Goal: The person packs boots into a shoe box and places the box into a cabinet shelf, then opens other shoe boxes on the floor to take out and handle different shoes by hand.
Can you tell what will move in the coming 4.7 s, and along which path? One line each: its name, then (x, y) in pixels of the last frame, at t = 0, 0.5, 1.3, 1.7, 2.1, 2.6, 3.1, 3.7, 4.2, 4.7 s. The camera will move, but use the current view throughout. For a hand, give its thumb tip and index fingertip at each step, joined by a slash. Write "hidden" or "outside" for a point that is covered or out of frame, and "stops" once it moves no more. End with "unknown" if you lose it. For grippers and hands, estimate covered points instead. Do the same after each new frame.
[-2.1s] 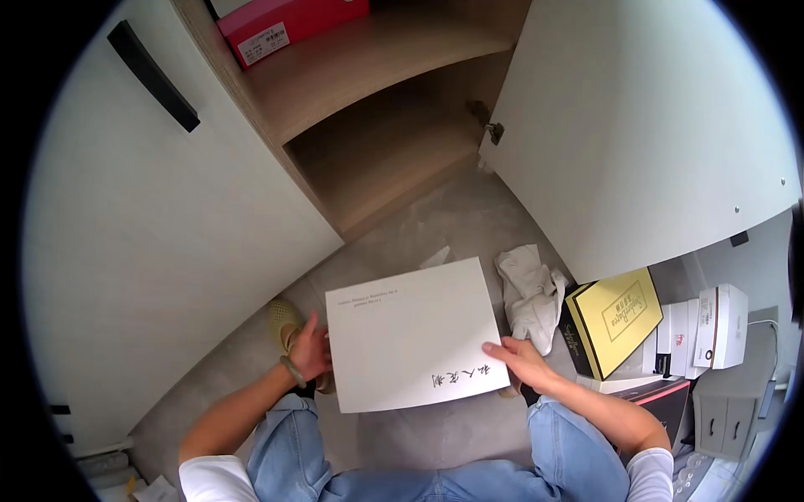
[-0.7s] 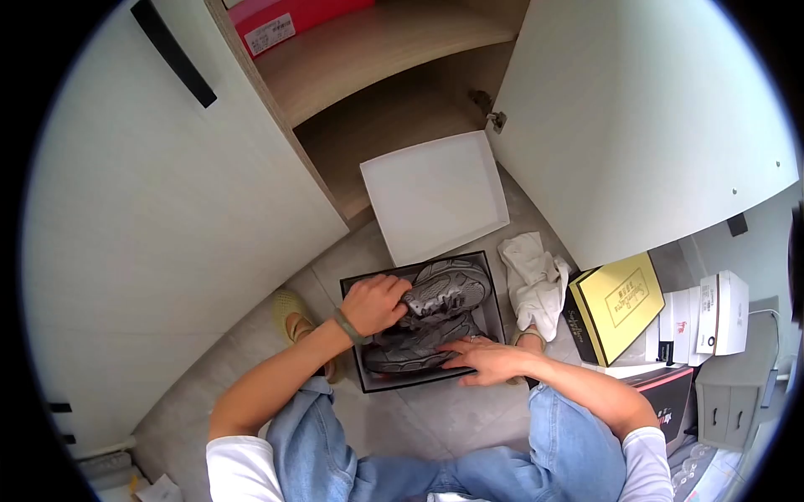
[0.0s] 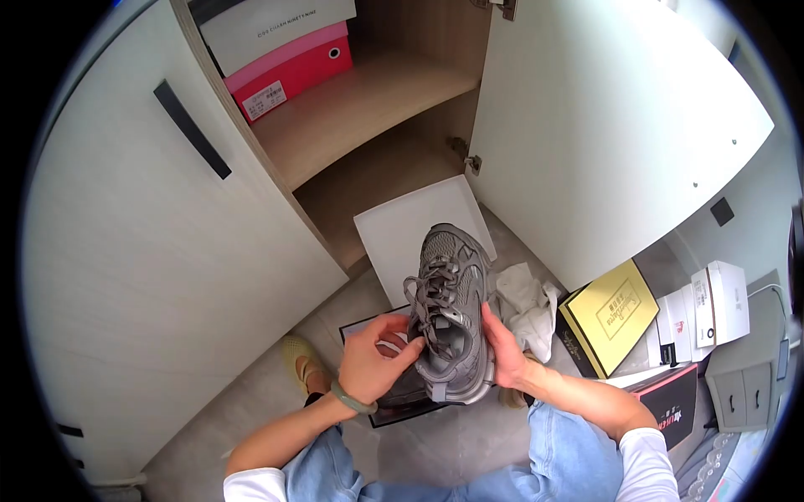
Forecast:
gray mesh sneaker: (452, 314) (459, 314) (450, 329) (459, 336) (446, 330) (437, 343) (441, 356) (387, 326) (408, 339) (384, 343)
crumpled white cloth: (525, 309) (525, 309) (525, 309) (525, 309) (525, 309) (525, 309) (525, 309) (522, 297) (574, 271) (585, 309)
left hand: (420, 347)/(412, 331) (450, 373)/(422, 343) (444, 382)/(432, 371) (392, 310)/(422, 312) (384, 311)/(363, 280) (412, 341)/(412, 329) (403, 317)/(395, 306) (366, 340)/(368, 325) (378, 350)/(381, 338) (361, 350)/(362, 339)
right hand: (482, 304)/(444, 312) (491, 313)/(449, 315) (489, 312)/(448, 322) (484, 322)/(432, 341) (478, 316)/(430, 330) (463, 321)/(433, 337) (460, 330)/(432, 344) (525, 328)/(532, 303) (635, 267)/(635, 251) (473, 345)/(468, 325)

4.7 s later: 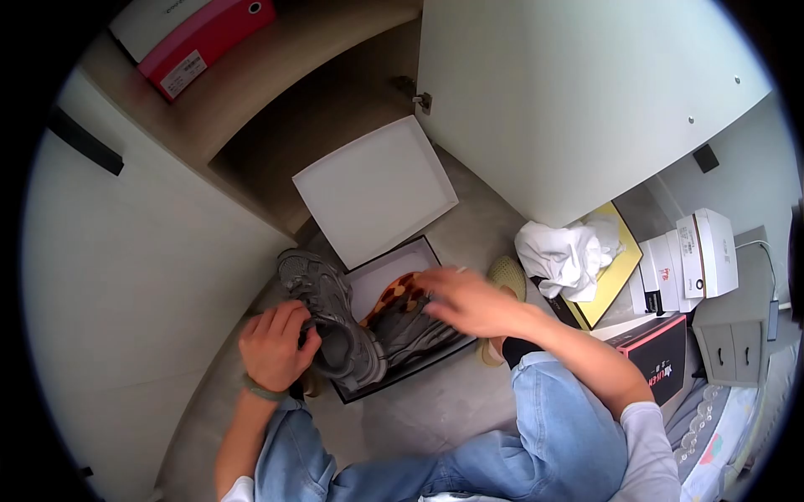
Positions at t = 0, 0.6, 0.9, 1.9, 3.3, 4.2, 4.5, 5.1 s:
gray mesh sneaker: (329, 318) (290, 331) (288, 327) (288, 336) (289, 337) (283, 337) (295, 338) (295, 337)
gray mesh sneaker: (412, 330) (418, 304) (486, 241) (480, 244) stops
pair of orange patterned insoles: (394, 295) (394, 295) (394, 295) (388, 327) (580, 245) (581, 252) stops
small white and green packet: hidden hidden (424, 306) (424, 306) (424, 306) (410, 308) (416, 328) (414, 352)
left hand: (307, 328)/(304, 317) (253, 338)/(245, 327) (266, 338)/(259, 330) (267, 350)/(261, 340) (269, 352)/(262, 343) (271, 353)/(265, 344) (282, 356)/(275, 345) (282, 355)/(276, 346)
right hand: (433, 307)/(426, 284) (449, 320)/(464, 293) (508, 257)/(534, 249) (424, 347)/(410, 332) (605, 240)/(607, 222) (409, 317)/(410, 300) (445, 343)/(439, 359) (449, 377)/(444, 387)

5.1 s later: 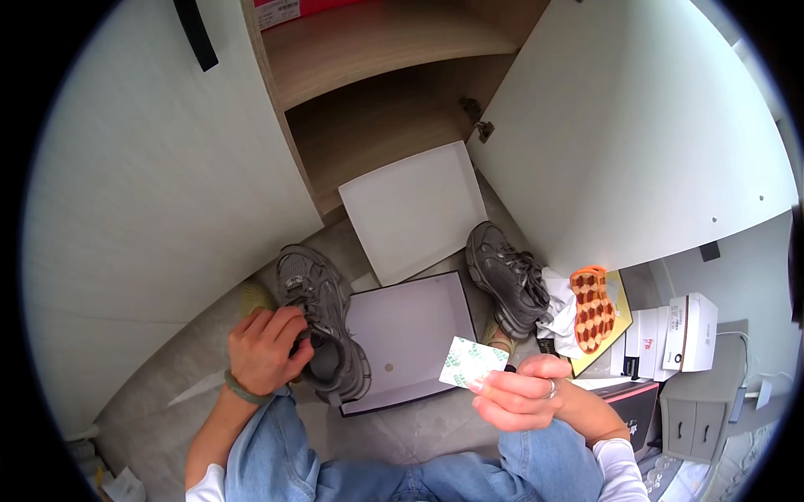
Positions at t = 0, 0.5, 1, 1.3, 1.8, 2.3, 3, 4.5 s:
gray mesh sneaker: (322, 324) (324, 324) (324, 325) (324, 324) (325, 325) (325, 324) (329, 325) (391, 341)
left hand: (300, 339)/(299, 329) (302, 338)/(302, 328) (302, 338)/(302, 328) (302, 338)/(302, 328) (303, 339)/(303, 328) (304, 339)/(303, 329) (308, 342)/(309, 330) (335, 321)/(322, 261)
right hand: (490, 392)/(484, 401) (493, 394)/(483, 405) (507, 405)/(485, 406) (505, 406)/(484, 409) (501, 407)/(483, 415) (498, 407)/(481, 416) (439, 378)/(431, 354) (451, 370)/(421, 348)

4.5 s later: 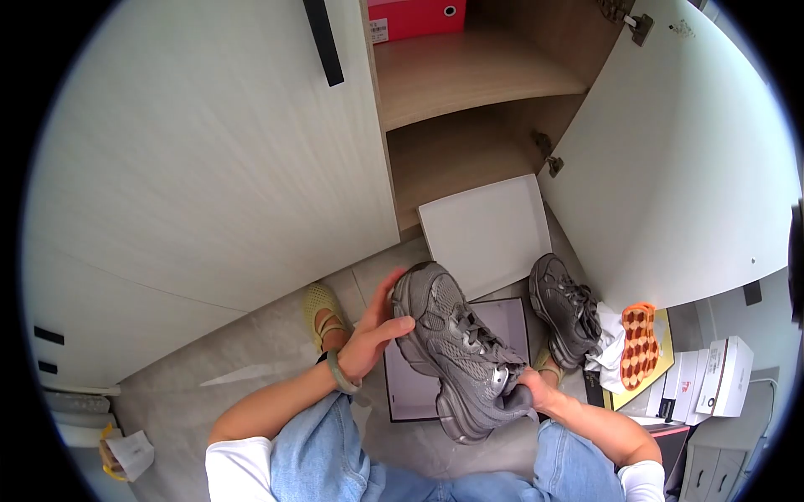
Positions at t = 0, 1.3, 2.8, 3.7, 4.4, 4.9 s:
gray mesh sneaker: (456, 353) (453, 335) (467, 333) (458, 329) (447, 327) (451, 324)
gray mesh sneaker: (564, 309) (564, 309) (553, 321) (476, 395) (467, 384) (472, 382)
left hand: (413, 326)/(403, 272) (398, 306)/(407, 296) (434, 341)/(443, 330) (456, 400)/(450, 382) (451, 389)/(434, 375) (441, 250)/(428, 241)
right hand: (504, 387)/(479, 364) (483, 340)/(463, 333) (578, 331)/(555, 323) (506, 333)/(494, 309) (498, 319)/(493, 301) (519, 326)/(518, 310)

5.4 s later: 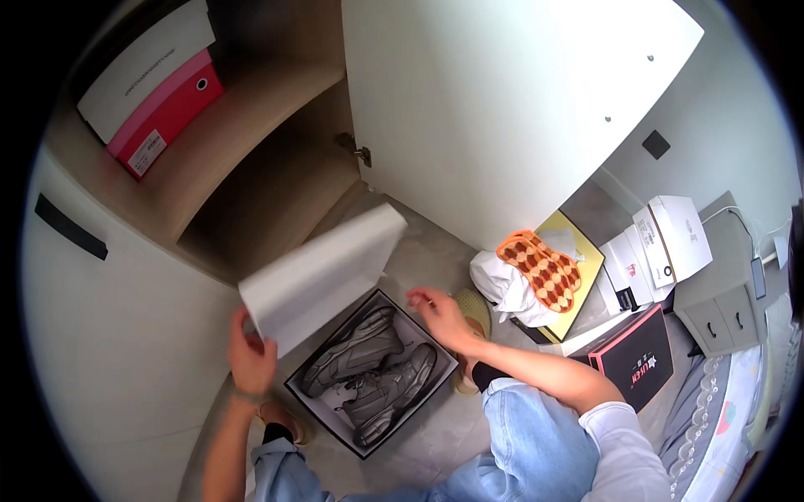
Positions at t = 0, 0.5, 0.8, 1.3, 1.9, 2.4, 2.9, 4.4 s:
white shoe box lid with black calligraphy: (322, 276) (352, 365) (368, 374) (367, 377) (380, 406) (371, 375) (372, 375) (361, 374)
pair of orange patterned insoles: (540, 269) (540, 269) (540, 269) (540, 269) (540, 269) (540, 269) (543, 268) (551, 427)
yellow shoe box lid: (560, 274) (560, 274) (560, 274) (560, 274) (560, 274) (560, 274) (560, 274) (608, 244)
left hand: (271, 339)/(253, 315) (311, 429)/(312, 425) (333, 446)/(338, 446) (307, 405)/(287, 385) (320, 411)/(309, 401) (310, 367)/(303, 363) (317, 368)/(308, 358) (384, 403)/(398, 397)
right hand: (418, 303)/(410, 294) (435, 305)/(424, 335) (437, 353)/(451, 375) (432, 363)/(450, 341) (418, 378)/(429, 352) (402, 336)/(420, 326) (497, 287)/(533, 245) (637, 266)/(614, 262)

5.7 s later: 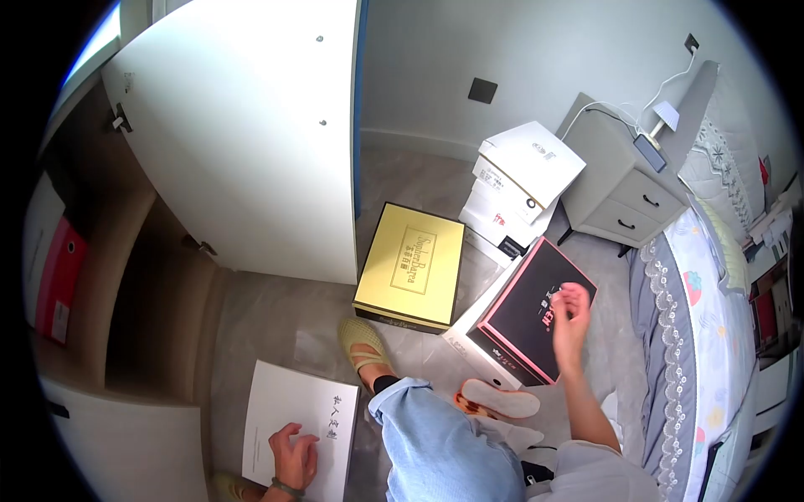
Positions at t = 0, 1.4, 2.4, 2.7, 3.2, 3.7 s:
white shoe box with gold logo: (530, 169) (459, 297) (340, 342) (304, 383) (260, 417) (260, 418)
left hand: (309, 450)/(314, 442) (305, 447)/(308, 438) (305, 408)/(284, 386) (263, 442)/(254, 423) (169, 451)/(186, 438) (179, 468)/(188, 450)
right hand: (554, 297)/(560, 290) (568, 311)/(504, 327) (376, 299)/(388, 283) (344, 358)/(354, 347) (283, 335)/(297, 353) (286, 348)/(300, 363)

